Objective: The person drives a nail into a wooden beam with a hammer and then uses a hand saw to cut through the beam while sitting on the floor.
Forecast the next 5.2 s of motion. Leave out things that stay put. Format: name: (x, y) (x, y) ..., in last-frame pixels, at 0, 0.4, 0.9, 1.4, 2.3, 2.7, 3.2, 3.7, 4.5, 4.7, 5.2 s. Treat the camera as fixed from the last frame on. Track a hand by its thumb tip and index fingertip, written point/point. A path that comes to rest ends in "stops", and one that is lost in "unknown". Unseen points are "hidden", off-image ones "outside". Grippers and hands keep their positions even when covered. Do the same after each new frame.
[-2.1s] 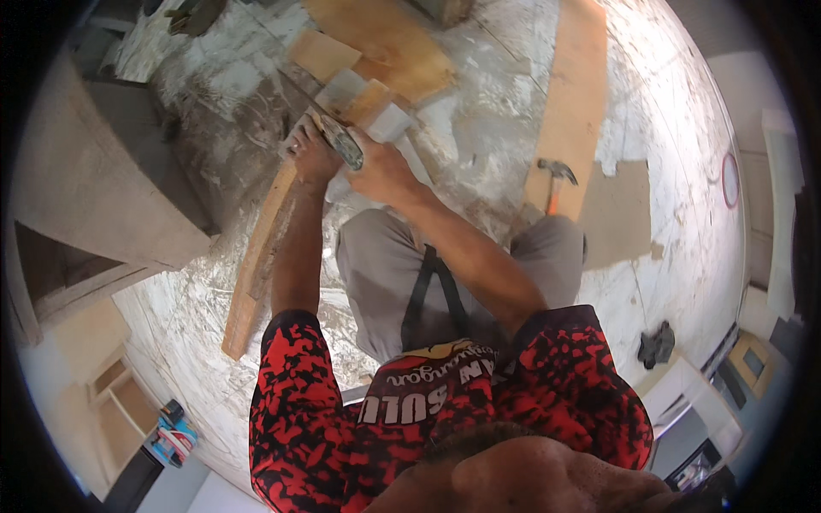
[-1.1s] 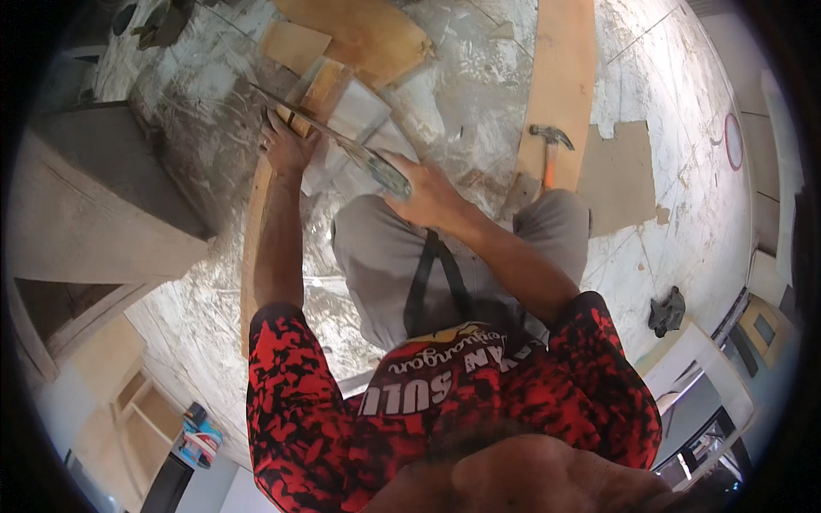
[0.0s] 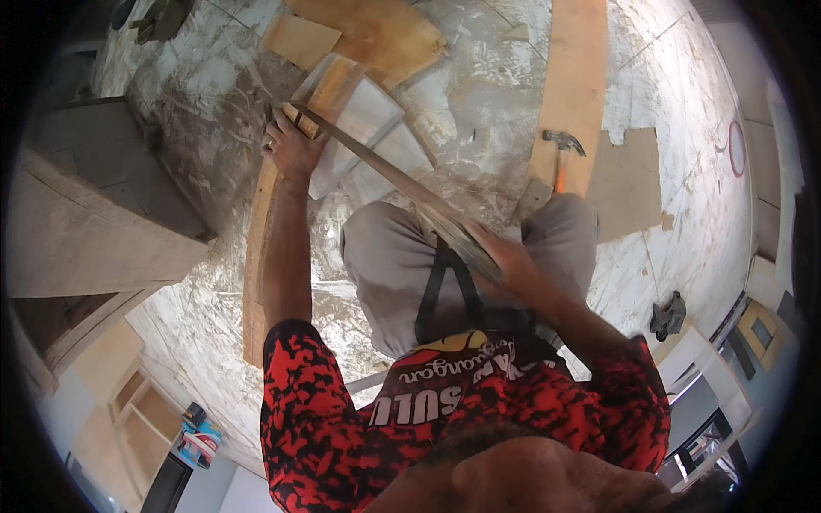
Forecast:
hand saw: (404, 183) (378, 160) (366, 159) (387, 169) (328, 138) (279, 108) (294, 100) (294, 96) (398, 168) (289, 100) (284, 101)
left hand: (328, 131)/(273, 109) (327, 132)/(274, 110) (323, 132)/(270, 110) (320, 130)/(275, 106) (316, 141)/(270, 117) (301, 137)/(261, 112) (326, 126)/(276, 102) (325, 120)/(276, 96) (330, 129)/(276, 106) (323, 129)/(271, 105) (303, 132)/(267, 111)
right hand: (471, 266)/(458, 213) (427, 223)/(420, 177) (421, 231)/(413, 180) (435, 238)/(429, 187) (371, 200)/(356, 147) (306, 155)/(304, 119) (332, 156)/(327, 117) (331, 148)/(322, 109) (443, 238)/(434, 184) (324, 155)/(319, 120) (323, 159)/(316, 121)

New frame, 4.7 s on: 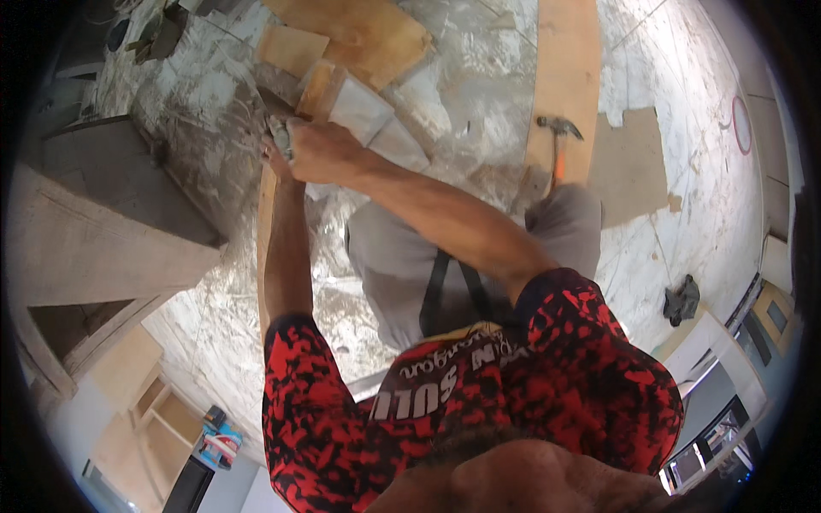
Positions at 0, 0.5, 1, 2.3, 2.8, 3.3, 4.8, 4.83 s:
hand saw: (276, 115) (272, 117) (269, 122) (367, 161) (376, 166) (378, 170) (301, 130) (304, 134)
long wooden beam: (267, 196) (263, 200) (262, 203) (271, 198) (269, 196) (267, 203) (272, 234) (272, 237)
left hand: (316, 137)/(264, 119) (299, 141)/(261, 126) (297, 140)/(257, 129) (324, 136)/(268, 120) (320, 139)/(269, 122) (320, 135)/(265, 121) (315, 138)/(278, 118) (314, 139)/(279, 121)
right hand: (314, 163)/(307, 130) (314, 167)/(304, 132) (313, 170)/(302, 138) (423, 221)/(402, 171) (425, 225)/(408, 178) (431, 226)/(418, 178) (364, 164)/(351, 131) (369, 168)/(358, 133)

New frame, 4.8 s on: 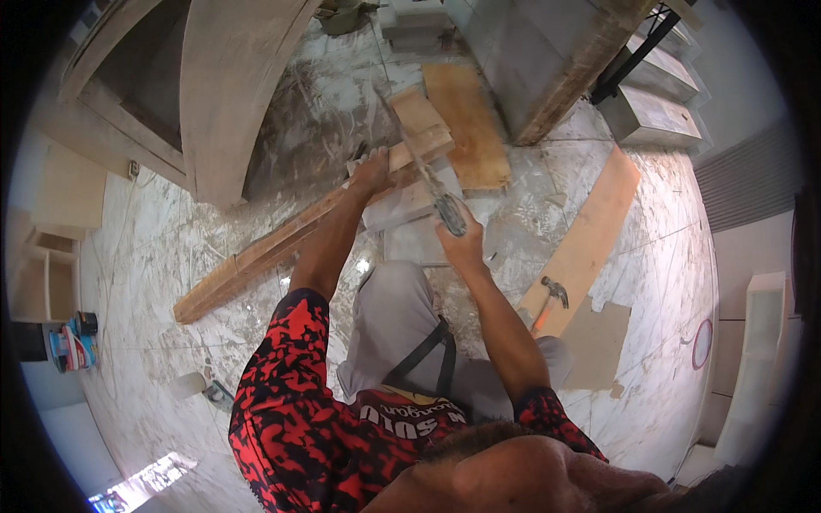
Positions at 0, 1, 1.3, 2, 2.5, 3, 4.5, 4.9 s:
hand saw: (421, 169) (433, 210) (438, 229) (399, 150) (396, 149) (397, 141) (403, 143) (393, 138)
long wooden beam: (303, 223) (310, 221) (315, 216) (316, 208) (316, 206) (322, 201) (327, 201) (314, 202)
left hand: (396, 186)/(384, 153) (399, 178)/(384, 151) (394, 179)/(381, 159) (392, 178)/(378, 153) (383, 175)/(368, 156) (389, 179)/(374, 157) (390, 175)/(375, 157) (377, 177)/(365, 152)
right hand: (441, 224)/(451, 197) (441, 267)/(454, 226) (449, 298)/(462, 253) (414, 220)/(424, 185) (408, 212)/(418, 172) (403, 205)/(412, 165) (408, 212)/(417, 172) (400, 212)/(407, 177)

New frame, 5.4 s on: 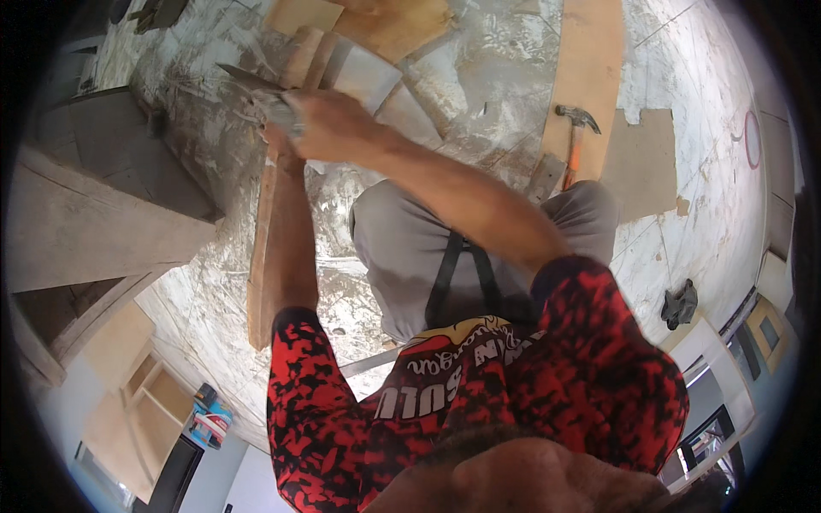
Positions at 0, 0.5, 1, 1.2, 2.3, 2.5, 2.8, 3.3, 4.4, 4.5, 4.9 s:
hand saw: (264, 96) (252, 100) (260, 94) (377, 164) (350, 142) (271, 103) (339, 128) (331, 126) (252, 105) (301, 129) (256, 100)
right hand: (321, 149)/(301, 104) (312, 153)/(290, 109) (313, 157)/(292, 109) (436, 226)/(414, 171) (393, 193)/(370, 142) (332, 156)/(310, 114) (390, 192)/(369, 134) (385, 180)/(365, 132) (314, 151)/(290, 103) (359, 179)/(334, 130) (321, 152)/(300, 117)

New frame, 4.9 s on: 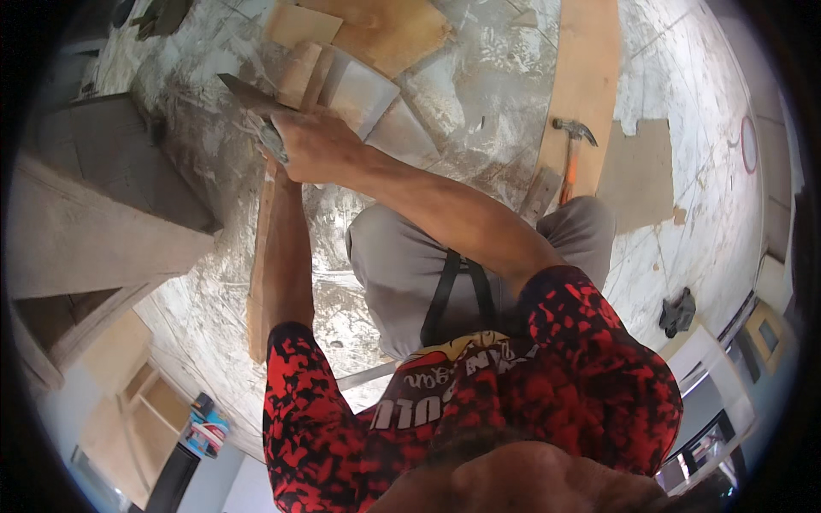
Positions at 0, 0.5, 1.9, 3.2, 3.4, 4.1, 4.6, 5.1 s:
hand saw: (257, 108) (257, 118) (274, 110) (344, 127) (355, 153) (314, 132) (375, 143) (374, 159)
long wooden beam: (267, 192) (264, 197) (271, 188) (274, 229) (296, 235) (285, 223) stops
left hand: (305, 119)/(270, 109) (302, 118)/(265, 113) (304, 120)/(271, 113) (319, 138)/(276, 114) (335, 156)/(304, 121) (362, 125)/(303, 104) (360, 128)/(302, 105) (355, 132)/(301, 103)
right hand: (321, 161)/(301, 126) (321, 161)/(305, 114) (335, 165)/(311, 117) (392, 163)/(376, 125) (399, 190)/(385, 149) (375, 162)/(365, 123) (443, 186)/(436, 152) (427, 207)/(418, 162)

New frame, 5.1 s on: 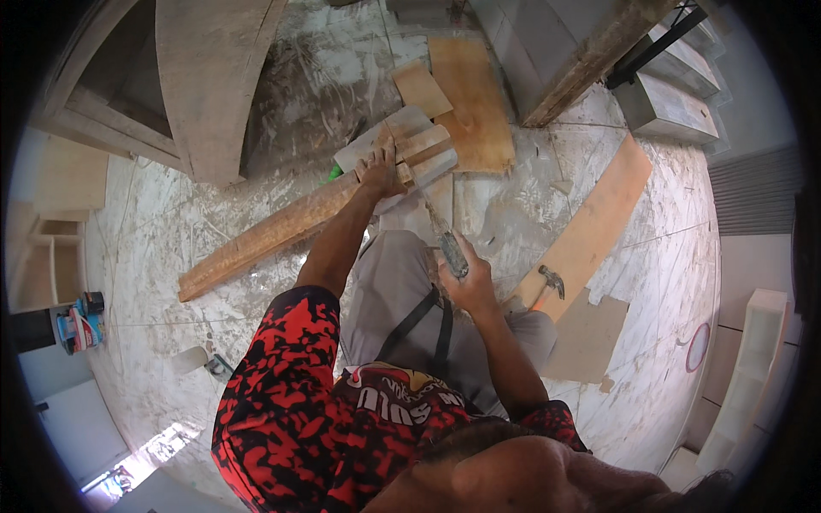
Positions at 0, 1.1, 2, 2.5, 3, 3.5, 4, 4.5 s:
hand saw: (430, 212) (436, 238) (450, 238) (449, 238) (449, 230) (444, 233) (404, 170) (413, 181)
left hand: (407, 192)/(388, 145) (402, 196)/(380, 153) (398, 191)/(378, 148) (390, 189)/(376, 148) (381, 192)/(366, 154) (395, 193)/(383, 153) (389, 185)/(378, 149) (396, 197)/(381, 163)
right hand: (441, 264)/(454, 232) (445, 299)/(460, 258) (448, 300)/(468, 258) (450, 308)/(466, 264) (446, 300)/(463, 254) (452, 306)/(469, 261) (403, 228)/(421, 193) (413, 244)/(429, 221)

